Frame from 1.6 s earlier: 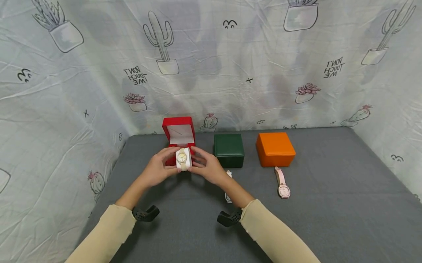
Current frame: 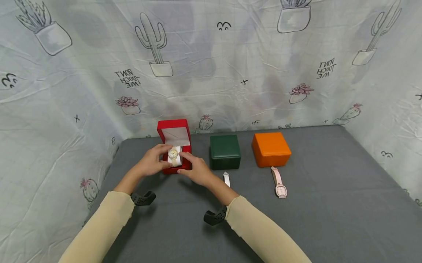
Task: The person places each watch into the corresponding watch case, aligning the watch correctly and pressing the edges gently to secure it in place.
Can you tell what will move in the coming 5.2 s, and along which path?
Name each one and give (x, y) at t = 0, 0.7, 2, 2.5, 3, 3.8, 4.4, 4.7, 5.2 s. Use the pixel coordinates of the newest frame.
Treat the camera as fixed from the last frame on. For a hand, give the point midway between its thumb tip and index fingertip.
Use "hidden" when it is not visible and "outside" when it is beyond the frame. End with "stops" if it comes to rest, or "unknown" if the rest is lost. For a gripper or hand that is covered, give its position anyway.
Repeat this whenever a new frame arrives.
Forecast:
red watch case: (175, 145) (175, 145) (175, 145) (175, 146) (175, 148) (175, 154) stops
left hand: (169, 155) (171, 159) (154, 133) (158, 127) (160, 132) (161, 145) (162, 154) stops
right hand: (175, 162) (177, 165) (182, 159) (183, 159) (185, 159) (185, 159) (178, 158) (179, 156) (181, 154)

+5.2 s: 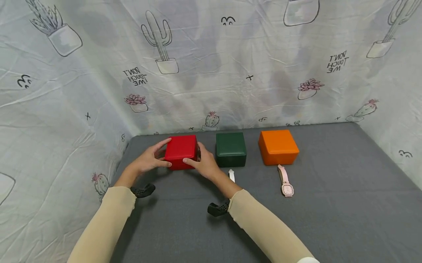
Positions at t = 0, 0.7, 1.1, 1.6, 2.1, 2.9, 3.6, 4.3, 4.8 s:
left hand: (168, 151) (184, 141) (203, 144) (217, 147) (222, 149) (219, 146) (220, 144) (218, 133) (217, 128)
right hand: (187, 151) (201, 145) (218, 144) (230, 147) (238, 150) stops

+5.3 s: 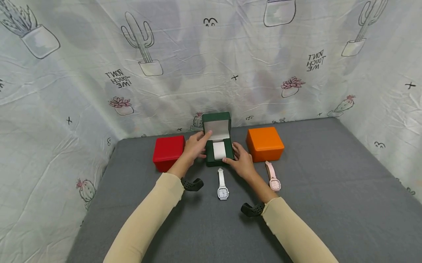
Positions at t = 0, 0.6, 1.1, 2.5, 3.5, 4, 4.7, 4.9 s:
white watch cushion: (219, 150) (219, 150) (219, 150) (213, 148) (206, 166) (203, 176) stops
left hand: (205, 132) (213, 149) (218, 149) (212, 147) (205, 167) (202, 176) (202, 180) (202, 180)
right hand: (227, 150) (226, 150) (227, 151) (227, 153) (222, 174) (218, 184) (216, 186) (216, 187)

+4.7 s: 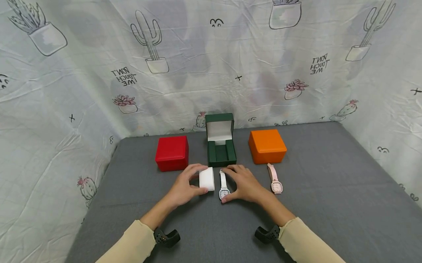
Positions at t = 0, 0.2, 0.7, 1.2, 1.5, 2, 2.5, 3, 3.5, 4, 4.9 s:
white watch cushion: (207, 179) (207, 179) (208, 180) (210, 180) (210, 179) (211, 178) (212, 175) (214, 174) (216, 174) (217, 175) (220, 176)
white wristwatch: (224, 191) (224, 191) (224, 188) (225, 182) (226, 180) (226, 180) (226, 177) stops
right hand: (219, 186) (219, 187) (218, 185) (221, 177) (220, 176) (220, 176) (221, 173) (221, 171) (221, 169) (219, 171) (215, 172)

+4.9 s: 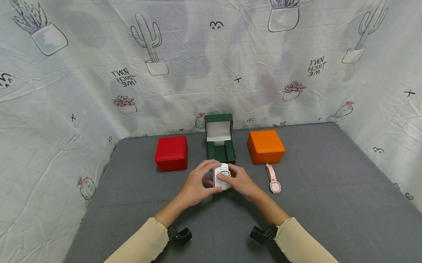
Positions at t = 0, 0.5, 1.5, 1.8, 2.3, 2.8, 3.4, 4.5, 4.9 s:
white watch cushion: (220, 177) (220, 173) (220, 154) stops
white wristwatch: (224, 175) (222, 172) (222, 152) stops
left hand: (220, 178) (216, 174) (216, 154) (217, 149) (217, 149) (218, 150) (217, 149) (205, 121) (206, 124)
right hand: (215, 173) (218, 169) (227, 155) stops

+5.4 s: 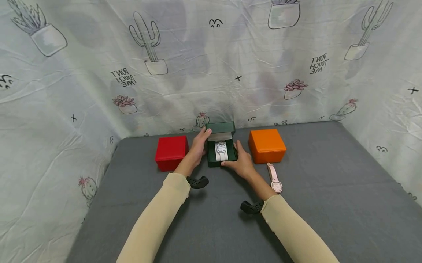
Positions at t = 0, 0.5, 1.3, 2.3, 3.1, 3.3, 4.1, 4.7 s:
left hand: (206, 128) (207, 134) (206, 144) (213, 139) (235, 134) (238, 134) (251, 139) (261, 143)
right hand: (229, 151) (229, 150) (225, 146) (229, 139) (251, 136) (257, 136) (272, 142) (275, 144)

